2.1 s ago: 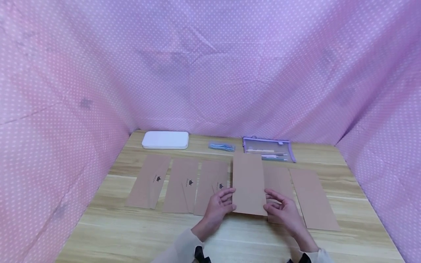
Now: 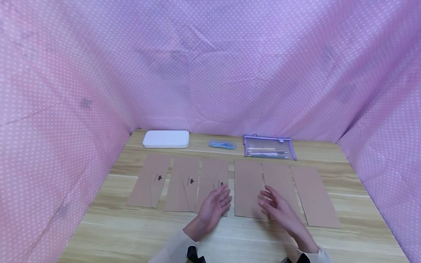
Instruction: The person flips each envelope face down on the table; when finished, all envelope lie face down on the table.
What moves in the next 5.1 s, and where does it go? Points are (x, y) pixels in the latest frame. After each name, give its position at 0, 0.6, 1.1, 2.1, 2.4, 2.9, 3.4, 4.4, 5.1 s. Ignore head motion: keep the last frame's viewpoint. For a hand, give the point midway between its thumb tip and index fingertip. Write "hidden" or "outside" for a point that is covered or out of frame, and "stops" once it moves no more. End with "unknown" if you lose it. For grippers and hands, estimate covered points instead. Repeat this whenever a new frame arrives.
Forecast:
brown paper envelope: (213, 186) (213, 186) (213, 186) (213, 186) (214, 185) (216, 184) (217, 183) (228, 185) (234, 188)
left hand: (222, 189) (196, 171) (191, 170) (188, 171) (186, 169) (187, 169) (194, 170) (209, 180) (213, 183)
right hand: (262, 195) (239, 189) (224, 194) (220, 203) (221, 202) (217, 191) (217, 181) (224, 180) (233, 186)

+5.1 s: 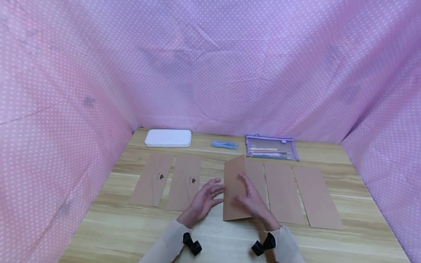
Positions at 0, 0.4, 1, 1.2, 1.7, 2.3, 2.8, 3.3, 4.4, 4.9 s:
brown paper envelope: (236, 188) (240, 188) (243, 180) (242, 179) (237, 174) (228, 178) (221, 182) stops
left hand: (215, 183) (215, 183) (224, 192) (227, 195) (222, 192) (214, 194) (205, 196) (203, 197) (200, 195) (193, 186)
right hand: (235, 186) (240, 186) (247, 178) (247, 177) (245, 177) (241, 195) (232, 198) (230, 200) (234, 197) (233, 191)

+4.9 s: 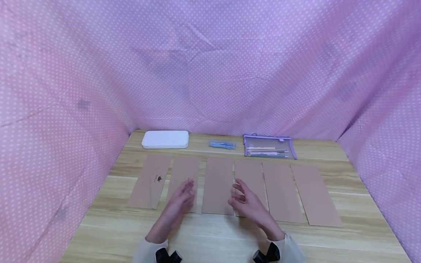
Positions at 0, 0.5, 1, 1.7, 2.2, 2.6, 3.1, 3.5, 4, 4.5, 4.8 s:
brown paper envelope: (182, 184) (182, 184) (182, 184) (182, 184) (183, 184) (183, 183) (184, 182) (185, 181) (189, 180) (194, 181) (198, 182)
left hand: (190, 188) (169, 172) (161, 173) (159, 176) (158, 175) (152, 174) (153, 172) (154, 172) (166, 174) (176, 177) (180, 179)
right hand: (231, 191) (210, 189) (194, 192) (187, 200) (187, 203) (186, 203) (182, 198) (184, 184) (183, 181) (185, 178) (190, 176)

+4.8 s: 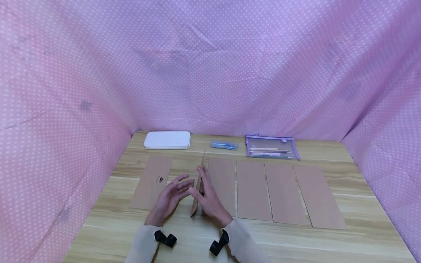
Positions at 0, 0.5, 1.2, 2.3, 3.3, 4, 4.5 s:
brown paper envelope: (199, 183) (204, 185) (206, 181) (198, 177) (191, 181) (187, 182) (188, 184)
left hand: (181, 180) (186, 184) (186, 194) (183, 197) (175, 199) (168, 193) (166, 192)
right hand: (191, 177) (201, 177) (208, 174) (206, 187) (199, 193) stops

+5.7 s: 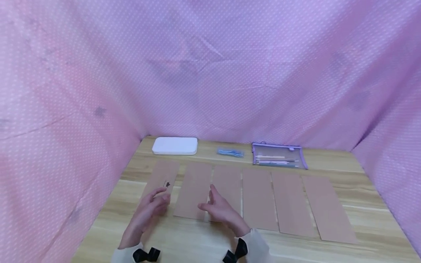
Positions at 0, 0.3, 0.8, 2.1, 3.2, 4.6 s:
brown paper envelope: (159, 187) (159, 187) (159, 187) (158, 186) (156, 184) (170, 186)
left hand: (162, 194) (144, 179) (132, 179) (130, 181) (130, 175) (154, 181)
right hand: (203, 196) (184, 197) (164, 197) (162, 202) (153, 187) (165, 183)

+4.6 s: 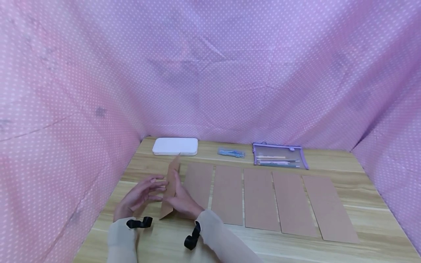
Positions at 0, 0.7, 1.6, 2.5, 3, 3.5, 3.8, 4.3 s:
brown paper envelope: (171, 187) (172, 183) (166, 180) (163, 186) stops
left hand: (155, 182) (147, 188) (145, 203) (138, 203) (140, 200) (137, 193) stops
right hand: (166, 184) (175, 182) (169, 188) (166, 203) (167, 203) (166, 200) stops

